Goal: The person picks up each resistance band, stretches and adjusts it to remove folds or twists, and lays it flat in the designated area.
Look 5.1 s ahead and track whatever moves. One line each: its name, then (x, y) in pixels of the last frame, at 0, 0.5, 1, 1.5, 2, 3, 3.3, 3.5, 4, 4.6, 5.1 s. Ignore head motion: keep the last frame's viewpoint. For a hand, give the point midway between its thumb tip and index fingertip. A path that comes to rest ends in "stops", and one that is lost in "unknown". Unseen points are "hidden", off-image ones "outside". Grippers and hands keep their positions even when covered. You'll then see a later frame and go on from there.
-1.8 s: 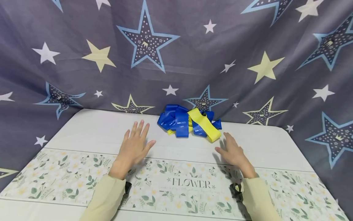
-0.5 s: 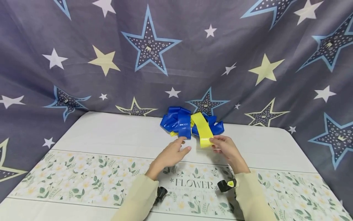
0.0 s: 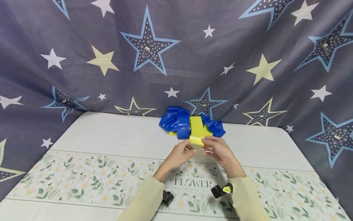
yellow resistance band: (197, 129) (200, 128) (200, 131) (199, 132) (199, 133) (201, 138) (200, 137) (199, 138) (196, 154) (194, 160) (203, 158)
left hand: (193, 146) (189, 148) (186, 144) (187, 143) (192, 146) (196, 148) (194, 147) (191, 147) (182, 177) (179, 191) (184, 188)
right hand: (198, 139) (201, 138) (199, 147) (196, 141) (198, 142) (198, 139) (199, 140) (198, 143) (200, 145) (201, 136) (215, 129)

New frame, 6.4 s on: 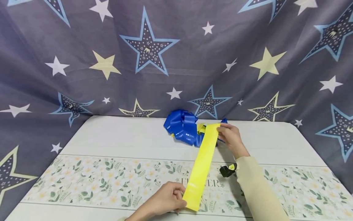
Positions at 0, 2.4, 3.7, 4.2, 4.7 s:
yellow resistance band: (203, 163) (140, 176) stops
left hand: (185, 200) outside (123, 201) (137, 188) (153, 170)
right hand: (214, 126) (148, 140) (177, 146) (189, 145) (189, 146)

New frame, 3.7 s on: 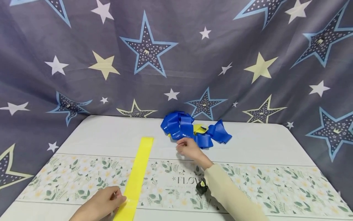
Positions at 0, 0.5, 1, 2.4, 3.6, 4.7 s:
blue resistance band: (186, 127) (186, 127) (186, 127) (185, 132) (185, 140) (184, 145)
left hand: (120, 199) (134, 186) (150, 169) (175, 152) (176, 170) (178, 174)
right hand: (173, 145) (185, 145) (185, 146) (185, 146) (185, 154) (185, 154)

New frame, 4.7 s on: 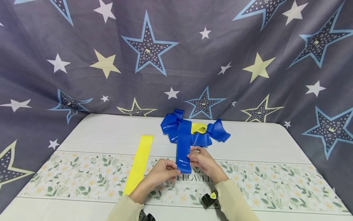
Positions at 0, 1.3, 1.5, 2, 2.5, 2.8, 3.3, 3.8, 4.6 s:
blue resistance band: (184, 142) (179, 161) (179, 163) (179, 162) (179, 165) (177, 167) (169, 172) (160, 174) (155, 175)
left hand: (177, 171) (167, 192) (167, 193) (166, 197) (165, 203) (164, 208) (152, 218) (146, 219) (138, 216)
right hand: (185, 152) (185, 140) (183, 138) (185, 134) (185, 131) (182, 131) (178, 133) (169, 134) (162, 136)

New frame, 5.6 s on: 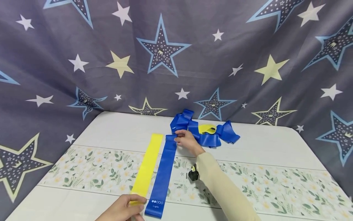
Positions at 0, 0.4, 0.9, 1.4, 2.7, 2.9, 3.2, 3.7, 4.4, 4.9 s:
blue resistance band: (180, 123) (180, 123) (180, 123) (180, 123) (184, 128) (184, 126) (185, 124) (193, 121) (197, 118) (197, 118)
left hand: (142, 206) (148, 192) (159, 183) (170, 174) (178, 144) (181, 141) (184, 134) (187, 122) (192, 113) (190, 111)
right hand: (171, 136) (178, 136) (190, 132) (198, 132) (188, 139) (188, 133) (189, 127) (193, 124) (195, 126) (198, 123)

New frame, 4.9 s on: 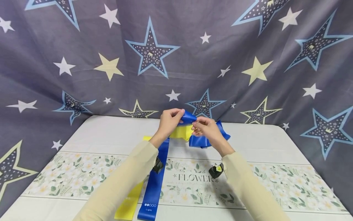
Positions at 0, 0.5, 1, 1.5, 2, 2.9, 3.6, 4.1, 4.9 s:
blue resistance band: (188, 118) (190, 117) (194, 119) (192, 112) (192, 108) (194, 124) (193, 138) (190, 151) (182, 167)
left hand: (181, 111) (185, 112) (188, 113) (185, 114) (188, 116) (187, 118) (185, 123) (183, 126) (176, 131)
right hand: (189, 123) (192, 119) (193, 114) (197, 101) (197, 89) (199, 116) (200, 152) (190, 177) (183, 202)

